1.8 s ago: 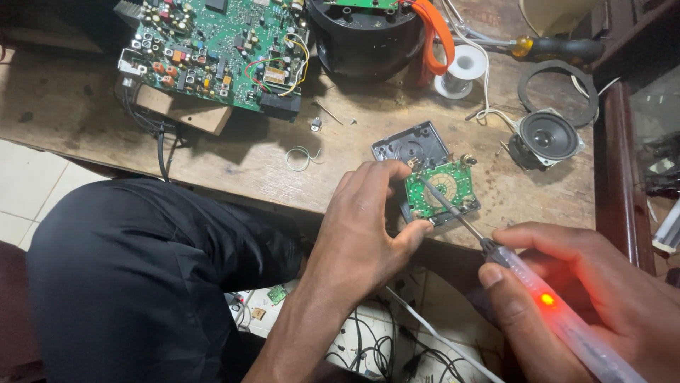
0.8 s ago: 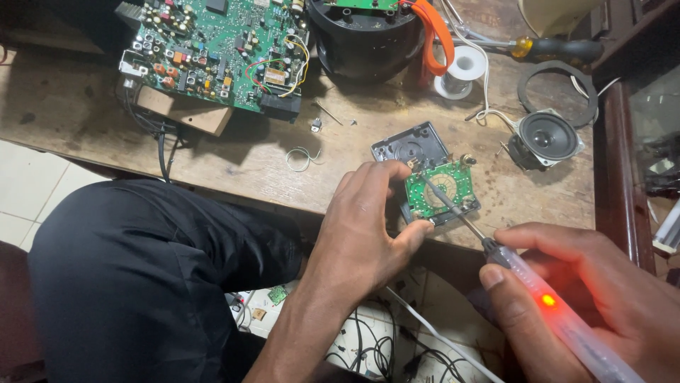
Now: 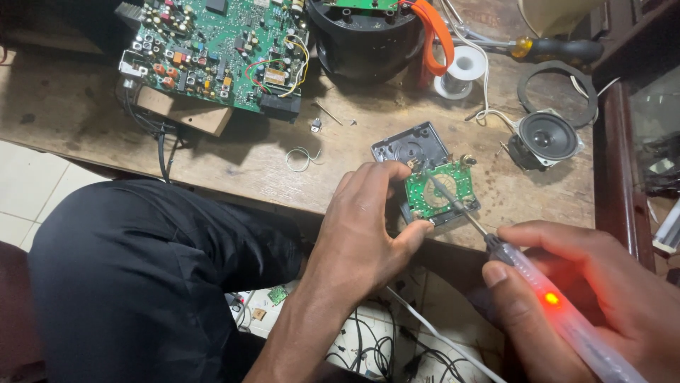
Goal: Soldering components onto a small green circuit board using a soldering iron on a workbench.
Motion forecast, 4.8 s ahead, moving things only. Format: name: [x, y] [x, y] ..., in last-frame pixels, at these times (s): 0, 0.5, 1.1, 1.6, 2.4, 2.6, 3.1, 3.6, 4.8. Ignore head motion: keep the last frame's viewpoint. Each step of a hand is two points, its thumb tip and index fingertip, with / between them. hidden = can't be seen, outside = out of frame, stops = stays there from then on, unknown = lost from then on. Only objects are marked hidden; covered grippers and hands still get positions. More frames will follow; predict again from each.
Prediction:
soldering iron with translucent handle and red light: [538, 285] [579, 285] [569, 277] [568, 276] stops
right hand: [493, 269]/[508, 227] [536, 257]/[551, 231] [529, 254]/[539, 232] [526, 252]/[539, 230] stops

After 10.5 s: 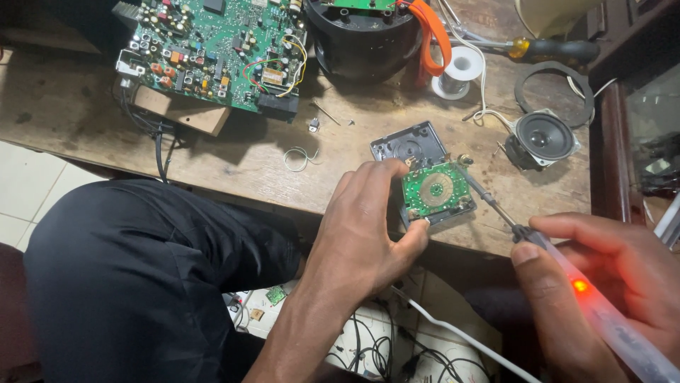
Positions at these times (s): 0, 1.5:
soldering iron with translucent handle and red light: [566, 272] [541, 291]
left hand: [419, 226]/[405, 172] [420, 226]/[413, 158]
right hand: [525, 248]/[539, 225] [499, 268]/[508, 233]

